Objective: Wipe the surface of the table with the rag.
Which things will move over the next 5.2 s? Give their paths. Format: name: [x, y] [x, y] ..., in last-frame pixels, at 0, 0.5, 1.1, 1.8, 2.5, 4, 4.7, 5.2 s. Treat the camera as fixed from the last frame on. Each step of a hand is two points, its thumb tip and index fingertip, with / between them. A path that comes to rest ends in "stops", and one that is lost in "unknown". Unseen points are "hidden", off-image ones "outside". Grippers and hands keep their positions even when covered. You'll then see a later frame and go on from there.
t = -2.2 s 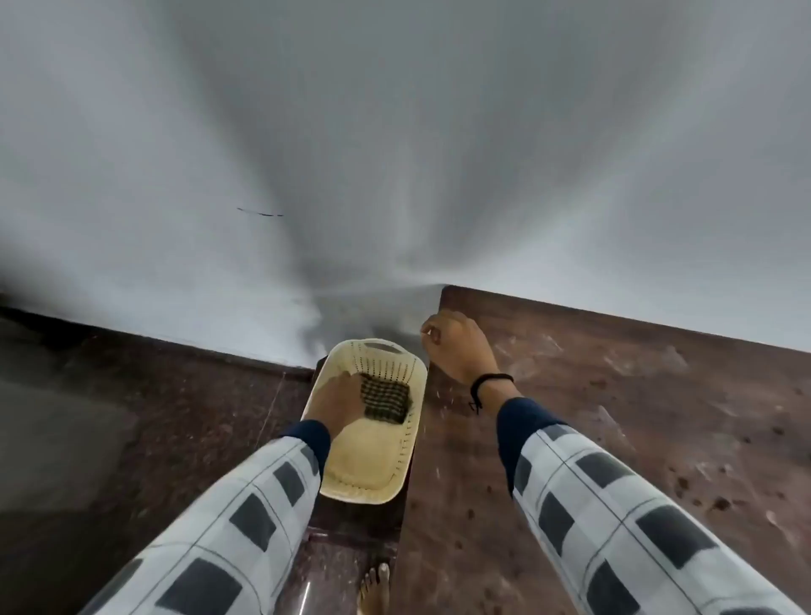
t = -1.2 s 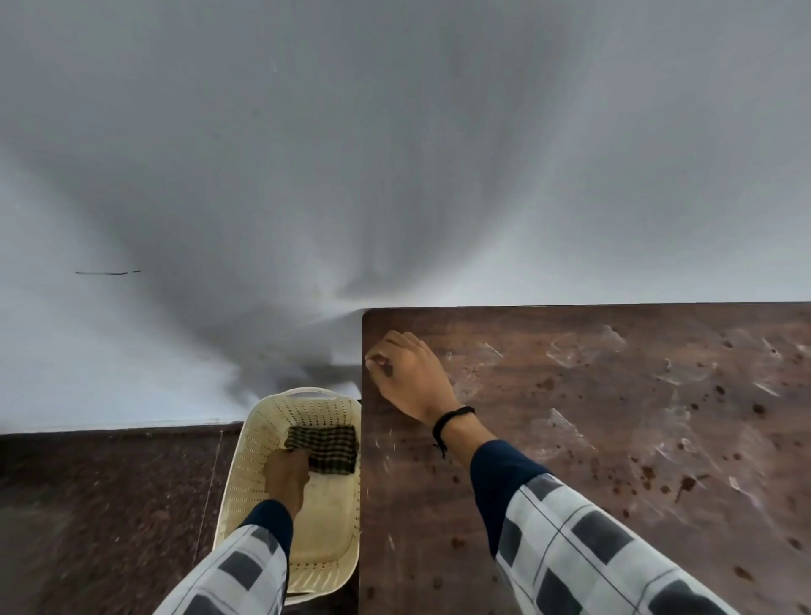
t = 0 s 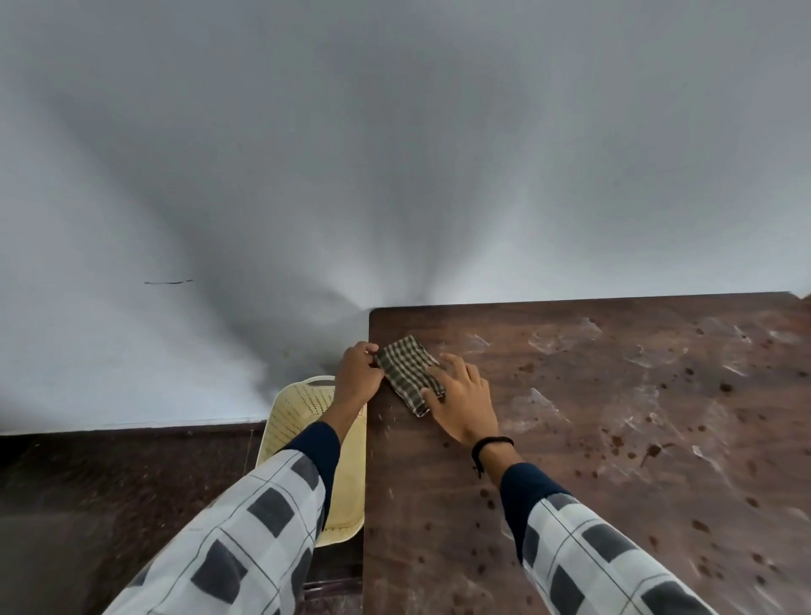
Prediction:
green checkered rag: [411, 374] [417, 375] [414, 375] [413, 363] [391, 332] [400, 397] [395, 406] [387, 461]
left hand: [379, 372]/[376, 350] [380, 400]/[375, 341] [380, 400]/[374, 340] [430, 377]/[408, 345] [406, 346]/[387, 319] [411, 400]/[390, 373] [406, 411]/[386, 381] [399, 473]/[383, 435]
right hand: [426, 390]/[428, 368] [408, 407]/[412, 379] [402, 401]/[411, 370] [472, 400]/[472, 340] [473, 400]/[471, 340] [473, 400]/[472, 341] [472, 408]/[476, 363] [451, 458]/[471, 403]

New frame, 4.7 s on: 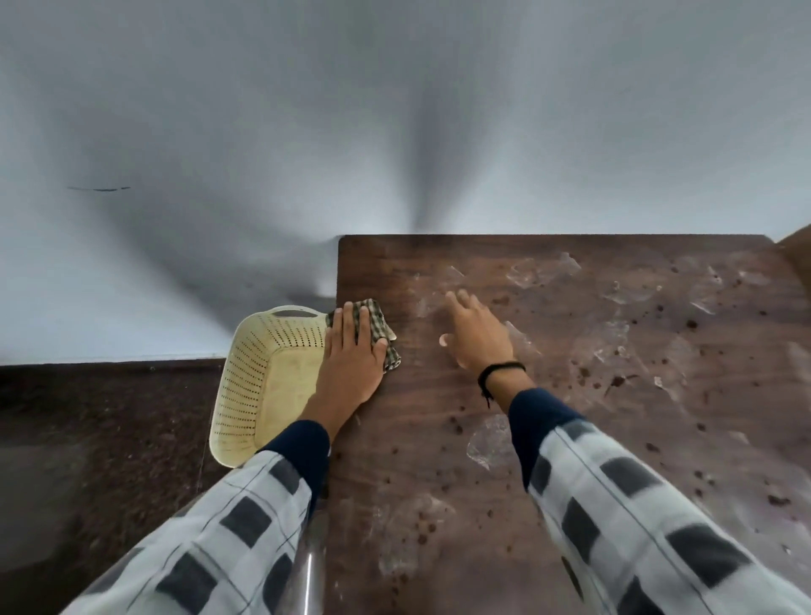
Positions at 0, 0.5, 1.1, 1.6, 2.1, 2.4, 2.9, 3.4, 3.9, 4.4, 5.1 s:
green checkered rag: [365, 336] [353, 391] [354, 409] [347, 491] [348, 471] [362, 405] [362, 455] [364, 466] [365, 488] [369, 553] [362, 614]
left hand: [377, 342]/[356, 311] [367, 401]/[351, 365] [367, 416]/[354, 377] [364, 507]/[358, 454] [368, 481]/[364, 432] [378, 411]/[373, 368] [379, 463]/[376, 414] [380, 476]/[371, 428] [381, 499]/[378, 447] [384, 570]/[385, 507] outside/[385, 576]
right hand: [445, 340]/[453, 295] [421, 389]/[445, 336] stops

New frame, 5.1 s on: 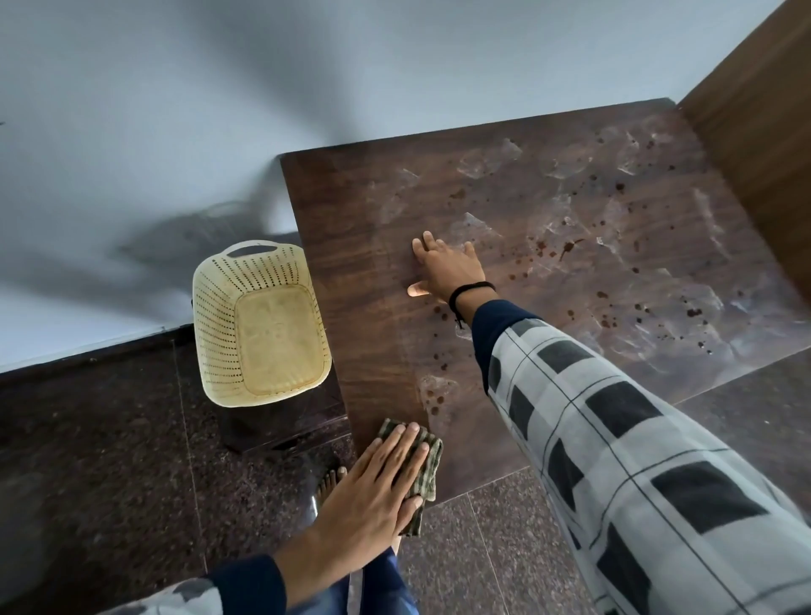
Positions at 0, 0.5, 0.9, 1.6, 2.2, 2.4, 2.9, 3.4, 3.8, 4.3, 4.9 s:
green checkered rag: [405, 472] [386, 399] [363, 313] [359, 305] [370, 308] [395, 271] [412, 307] [393, 319] [388, 328] [430, 357] [418, 382]
left hand: [416, 496]/[415, 443] [398, 415]/[396, 367] [378, 322]/[368, 282] [338, 247]/[326, 205] [339, 239]/[320, 187] stops
right hand: [410, 288]/[419, 237] [410, 288]/[418, 238] [410, 289]/[419, 237] [377, 308]/[377, 282] [351, 317]/[363, 285] [372, 270]/[392, 244] [388, 306]/[414, 283] [368, 324]/[390, 297] [363, 336]/[380, 305] [408, 356]/[437, 334] [393, 381]/[421, 357]

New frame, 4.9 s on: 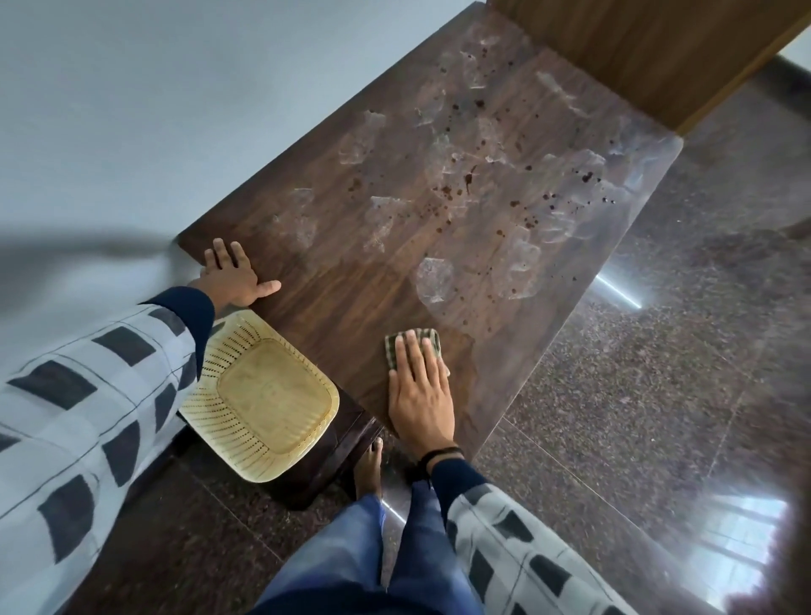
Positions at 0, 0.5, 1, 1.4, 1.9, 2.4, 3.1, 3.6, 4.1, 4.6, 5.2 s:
green checkered rag: [417, 361] [460, 395] [444, 403] [443, 387] [456, 344] [420, 330] [365, 272] [318, 264] [294, 242] [260, 218] [267, 187]
left hand: [279, 284]/[228, 248] [307, 322]/[251, 261] [309, 325]/[254, 260] [309, 324]/[255, 260] [310, 323]/[254, 258] [307, 321]/[248, 257] [275, 311]/[233, 233] [274, 314]/[232, 230] [276, 311]/[211, 235] stops
right hand: [397, 373]/[407, 340] [439, 398]/[464, 374] [418, 408]/[437, 376] [420, 391]/[436, 360] [435, 344]/[459, 321] [400, 334]/[417, 306] [347, 284]/[352, 255] [305, 283]/[300, 253] [287, 264]/[275, 236] [251, 238]/[238, 218] [258, 202]/[250, 178]

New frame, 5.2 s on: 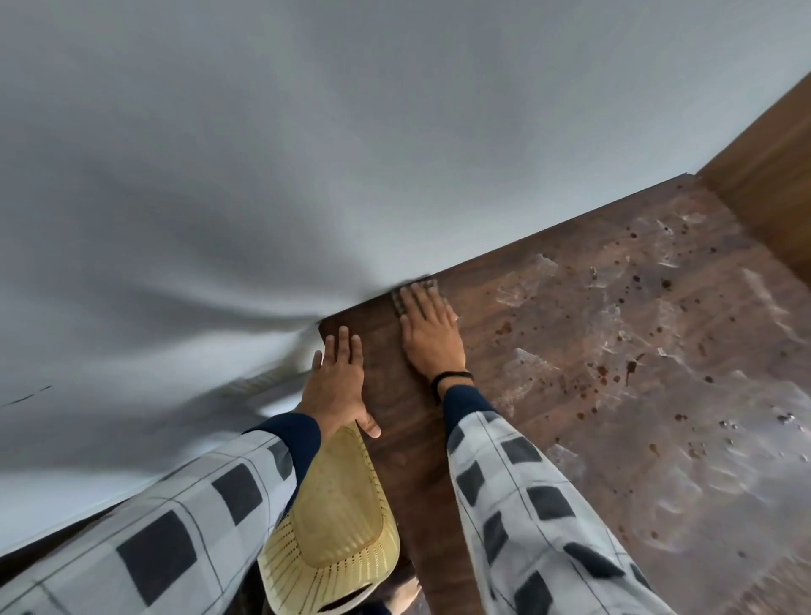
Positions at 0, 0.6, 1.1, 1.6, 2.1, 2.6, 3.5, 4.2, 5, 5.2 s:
green checkered rag: [419, 304] [422, 333] [413, 359] [451, 337] [438, 392] [476, 371] [470, 405] [496, 423] [514, 460] [499, 508]
right hand: [405, 316]/[406, 288] [406, 347]/[407, 316] [402, 377]/[396, 345] [434, 346]/[439, 315] [420, 406]/[426, 371] [461, 378]/[470, 349] [459, 422]/[460, 386] [491, 442]/[484, 406] [508, 483]/[501, 444] [502, 535]/[483, 495]

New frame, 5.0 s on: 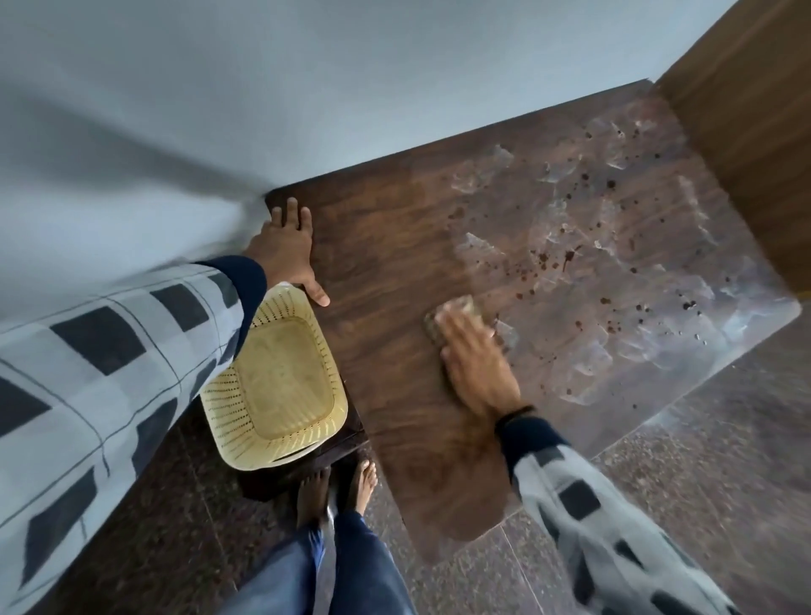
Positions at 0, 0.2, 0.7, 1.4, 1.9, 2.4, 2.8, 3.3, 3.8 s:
green checkered rag: [456, 326] [440, 366] [449, 353] [474, 393] [485, 387] [487, 440] [500, 418] [508, 450] [515, 449]
left hand: [330, 309]/[303, 203] [328, 309]/[301, 202] [401, 419]/[371, 316] [394, 422]/[373, 316] [408, 426]/[381, 323] [447, 459]/[422, 353] stops
right hand: [449, 346]/[446, 313] [441, 388]/[426, 355] [453, 373]/[434, 343] [487, 416]/[460, 388] [484, 409]/[469, 376] [498, 470]/[474, 438] [509, 442]/[486, 412] [502, 478]/[492, 439] [528, 468]/[501, 451]

